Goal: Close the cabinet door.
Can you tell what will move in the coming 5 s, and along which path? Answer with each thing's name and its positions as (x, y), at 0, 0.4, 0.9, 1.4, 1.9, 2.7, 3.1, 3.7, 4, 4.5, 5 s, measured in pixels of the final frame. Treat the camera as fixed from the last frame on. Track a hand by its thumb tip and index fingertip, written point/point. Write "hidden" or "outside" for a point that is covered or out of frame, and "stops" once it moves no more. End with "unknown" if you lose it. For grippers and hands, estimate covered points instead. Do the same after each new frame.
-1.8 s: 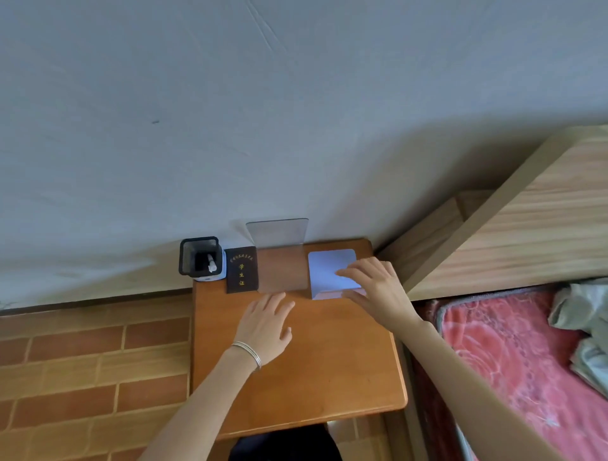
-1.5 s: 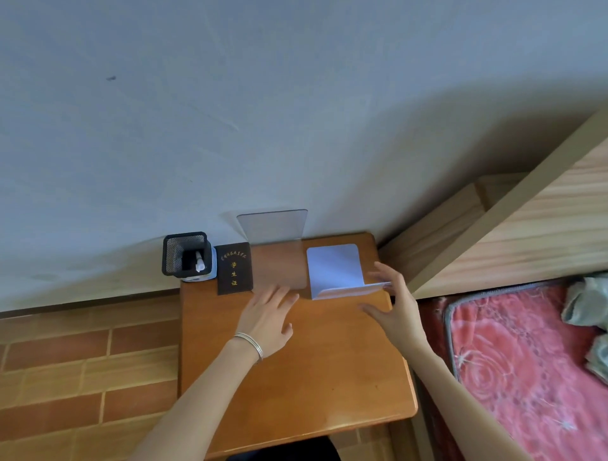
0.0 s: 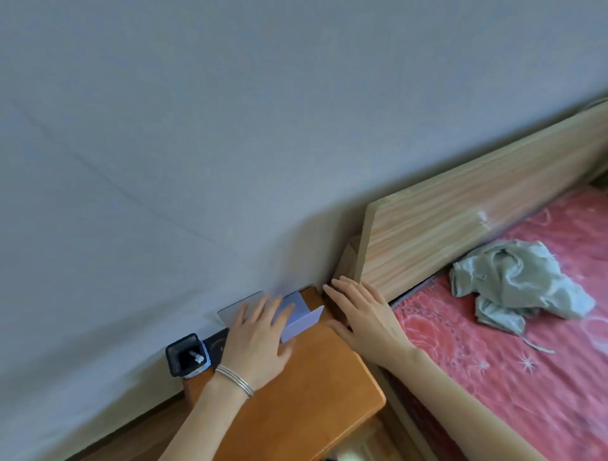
left hand: (291, 341)/(287, 315) (396, 384)/(406, 344) outside unknown
right hand: (328, 320)/(328, 288) (470, 411)/(493, 365) unknown

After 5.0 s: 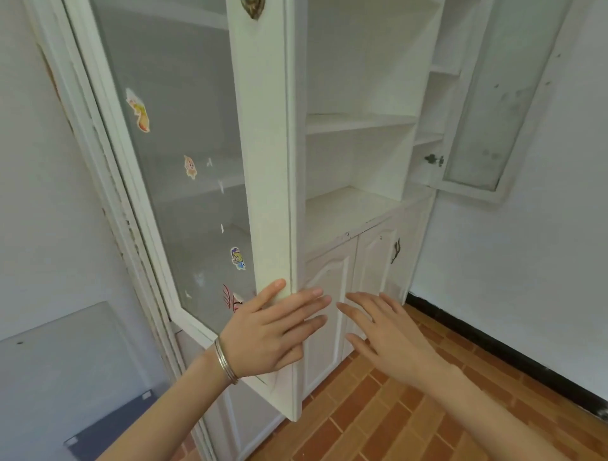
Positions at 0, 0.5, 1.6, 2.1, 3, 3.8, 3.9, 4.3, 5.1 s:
white glass cabinet door with butterfly sticker: (199, 181) (232, 167) (245, 156) (232, 162) (239, 169) hidden hidden hidden hidden
left hand: (304, 321)/(319, 301) (330, 279)/(335, 269) (313, 204)/(314, 200) (300, 196)/(298, 197) (309, 206)/(308, 202) (414, 232)/(411, 230) (427, 232)/(426, 228) (471, 217)/(469, 212) (490, 180)/(488, 177)
right hand: (348, 331)/(342, 306) (366, 284)/(359, 268) (346, 228)/(339, 221) (325, 218)/(317, 212) (340, 214)/(333, 211) (438, 238)/(433, 234) (454, 235)/(449, 231) (501, 215)/(493, 213) (517, 183)/(512, 176)

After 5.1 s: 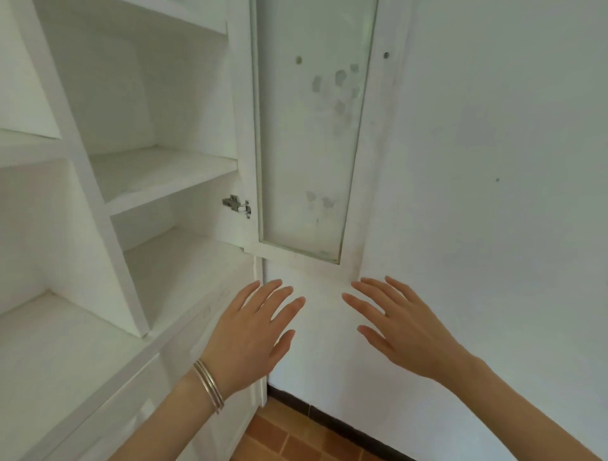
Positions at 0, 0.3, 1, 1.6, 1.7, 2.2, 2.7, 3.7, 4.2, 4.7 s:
white glass cabinet door with cartoon stickers: (313, 133) (313, 133) (327, 139) (316, 155) (308, 156) (214, 128) (206, 125) (183, 123) (182, 133) (180, 133)
left hand: (292, 329)/(294, 302) (300, 291)/(299, 273) (316, 252)/(308, 239) (283, 255)/(272, 243) (268, 266)/(256, 253) (96, 292)/(86, 270) outside (11, 224)/outside (26, 196)/outside (43, 192)/outside
right hand: (360, 324)/(347, 294) (364, 267)/(354, 250) (354, 212)/(340, 206) (334, 236)/(318, 234) (319, 248)/(302, 245) (182, 275)/(165, 271) (144, 272)/(130, 269) (116, 244)/(100, 239) (102, 252)/(81, 245) (104, 253)/(83, 245)

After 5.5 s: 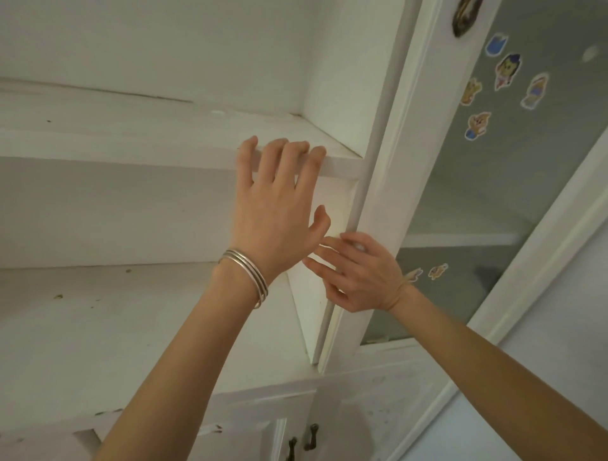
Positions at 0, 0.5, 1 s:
white glass cabinet door with cartoon stickers: (485, 176) (481, 180) (510, 164)
left hand: (318, 201)/(309, 151) (316, 206)/(308, 155) (287, 216)/(309, 163)

